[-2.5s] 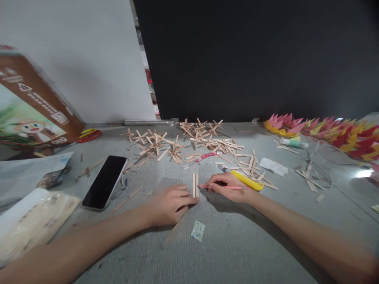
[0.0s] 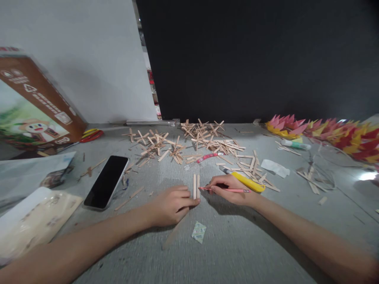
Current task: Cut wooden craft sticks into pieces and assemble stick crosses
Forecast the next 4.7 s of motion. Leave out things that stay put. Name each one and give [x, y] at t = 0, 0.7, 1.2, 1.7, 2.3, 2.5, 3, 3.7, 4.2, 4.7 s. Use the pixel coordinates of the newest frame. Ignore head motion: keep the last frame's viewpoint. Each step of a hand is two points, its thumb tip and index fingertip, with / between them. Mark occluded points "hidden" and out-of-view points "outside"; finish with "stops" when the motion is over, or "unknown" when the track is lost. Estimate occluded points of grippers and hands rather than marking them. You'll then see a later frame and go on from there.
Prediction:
left hand: [196, 207]/[205, 207] [196, 207]/[205, 207] [194, 199]/[202, 196] [195, 202]/[201, 202] [198, 207]/[209, 202] stops
right hand: [216, 189]/[215, 196] [218, 184]/[213, 188] [220, 180]/[216, 184] [220, 178]/[217, 183] [218, 184]/[215, 190] [219, 181]/[216, 188] [220, 182]/[216, 191] [218, 185]/[211, 190] [218, 184]/[211, 190] [218, 184]/[214, 192]

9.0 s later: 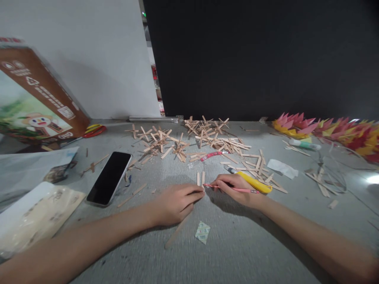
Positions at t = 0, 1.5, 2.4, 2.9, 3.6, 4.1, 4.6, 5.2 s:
pink pencil: [233, 189] [234, 185] [233, 186] [233, 186] [222, 194] [228, 200] stops
yellow utility knife: [254, 182] [254, 182] [254, 182] [254, 182] [254, 182] [242, 176] [246, 182] [228, 208]
wooden craft stick: [203, 181] [203, 184] [204, 186] [204, 185] [207, 194] [203, 197] [206, 196] [207, 196]
left hand: [199, 205]/[212, 200] [199, 204]/[212, 200] [197, 203]/[211, 197] [198, 205]/[215, 197] [200, 207]/[218, 203] [198, 197]/[210, 193] stops
right hand: [222, 184]/[220, 193] [225, 179]/[219, 177] [225, 180]/[219, 180] [225, 181]/[219, 181] [226, 189]/[217, 187] [250, 183]/[248, 176] [253, 189]/[243, 178] [239, 207]/[226, 202]

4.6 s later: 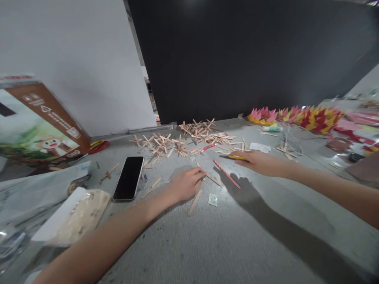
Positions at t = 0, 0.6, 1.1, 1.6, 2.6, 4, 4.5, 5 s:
yellow utility knife: [237, 158] [228, 175] [229, 176] [219, 172] [222, 155] [227, 166] [228, 166] [225, 166]
wooden craft stick: [211, 178] [212, 178] [212, 178] [211, 177] [204, 155] [202, 159] stops
right hand: [243, 164]/[235, 159] [236, 177]/[226, 178] [236, 177]/[225, 179] [229, 174]/[231, 179] [230, 157]/[220, 158] [230, 171]/[222, 168] stops

